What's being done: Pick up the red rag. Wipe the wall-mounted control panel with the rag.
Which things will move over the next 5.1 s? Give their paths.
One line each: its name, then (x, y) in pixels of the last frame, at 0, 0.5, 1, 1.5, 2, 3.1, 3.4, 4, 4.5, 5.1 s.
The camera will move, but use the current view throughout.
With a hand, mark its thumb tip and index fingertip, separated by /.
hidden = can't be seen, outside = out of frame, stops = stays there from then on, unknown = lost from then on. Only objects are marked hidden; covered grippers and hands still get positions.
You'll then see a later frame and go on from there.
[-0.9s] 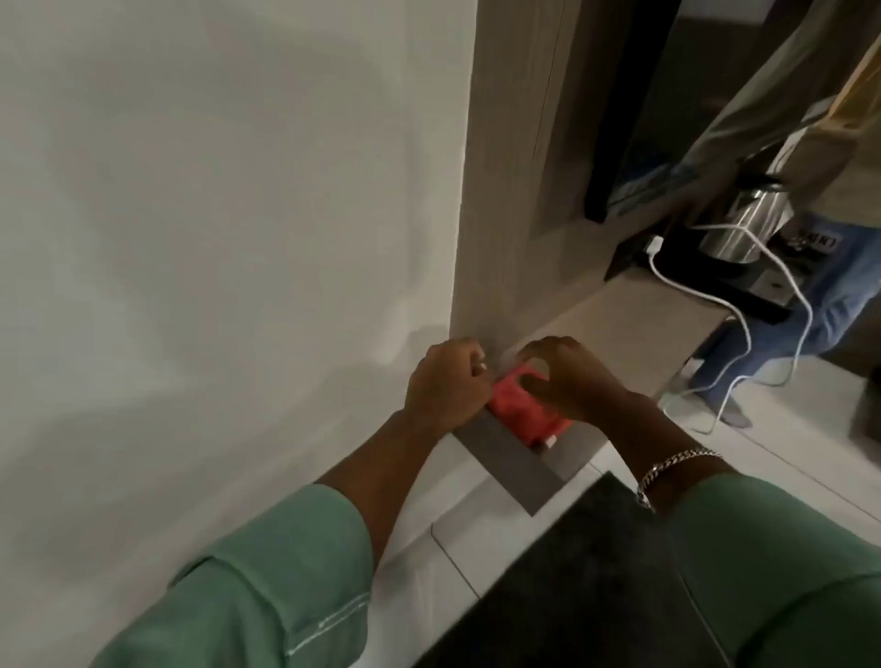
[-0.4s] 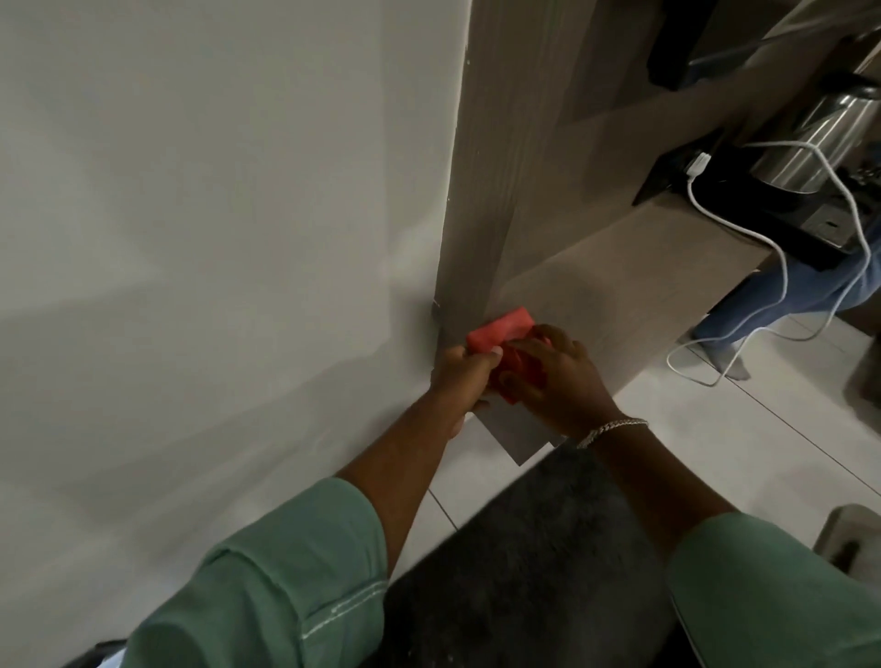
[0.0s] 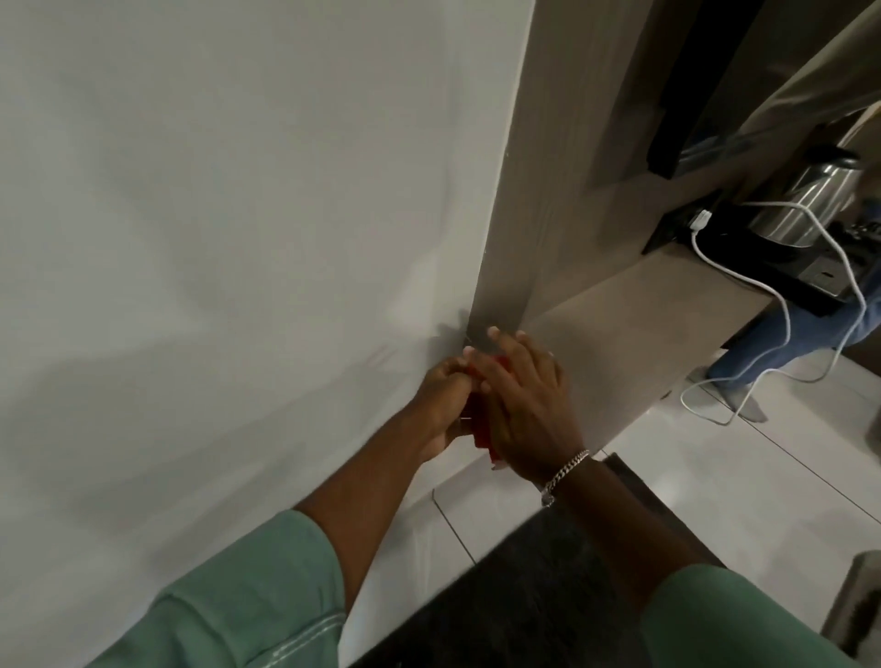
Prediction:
red rag: (487, 410) (67, 321) hidden hidden hidden hidden hidden hidden hidden hidden
left hand: (479, 375)/(491, 370) outside/(113, 248) unknown
right hand: (477, 385)/(470, 355) (75, 389)/(35, 230) unknown

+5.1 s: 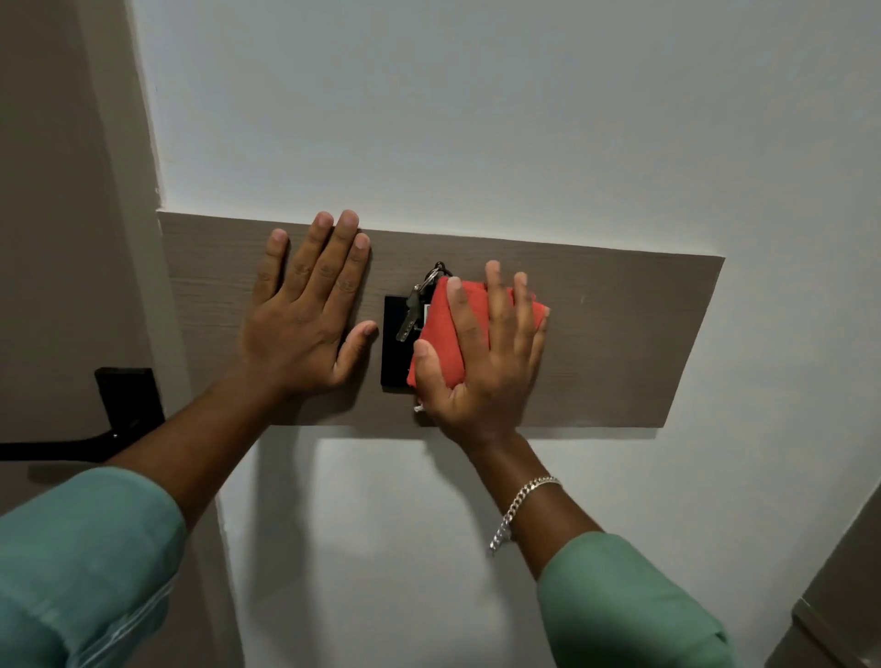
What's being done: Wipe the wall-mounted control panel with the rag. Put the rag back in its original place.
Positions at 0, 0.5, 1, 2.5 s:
red rag: (472, 335) (462, 338) (479, 350) outside
left hand: (369, 312)/(353, 229) (371, 313)/(354, 232) (467, 346)/(450, 308) outside
right hand: (422, 336)/(454, 278) (410, 362)/(434, 296) (443, 365)/(479, 293) outside

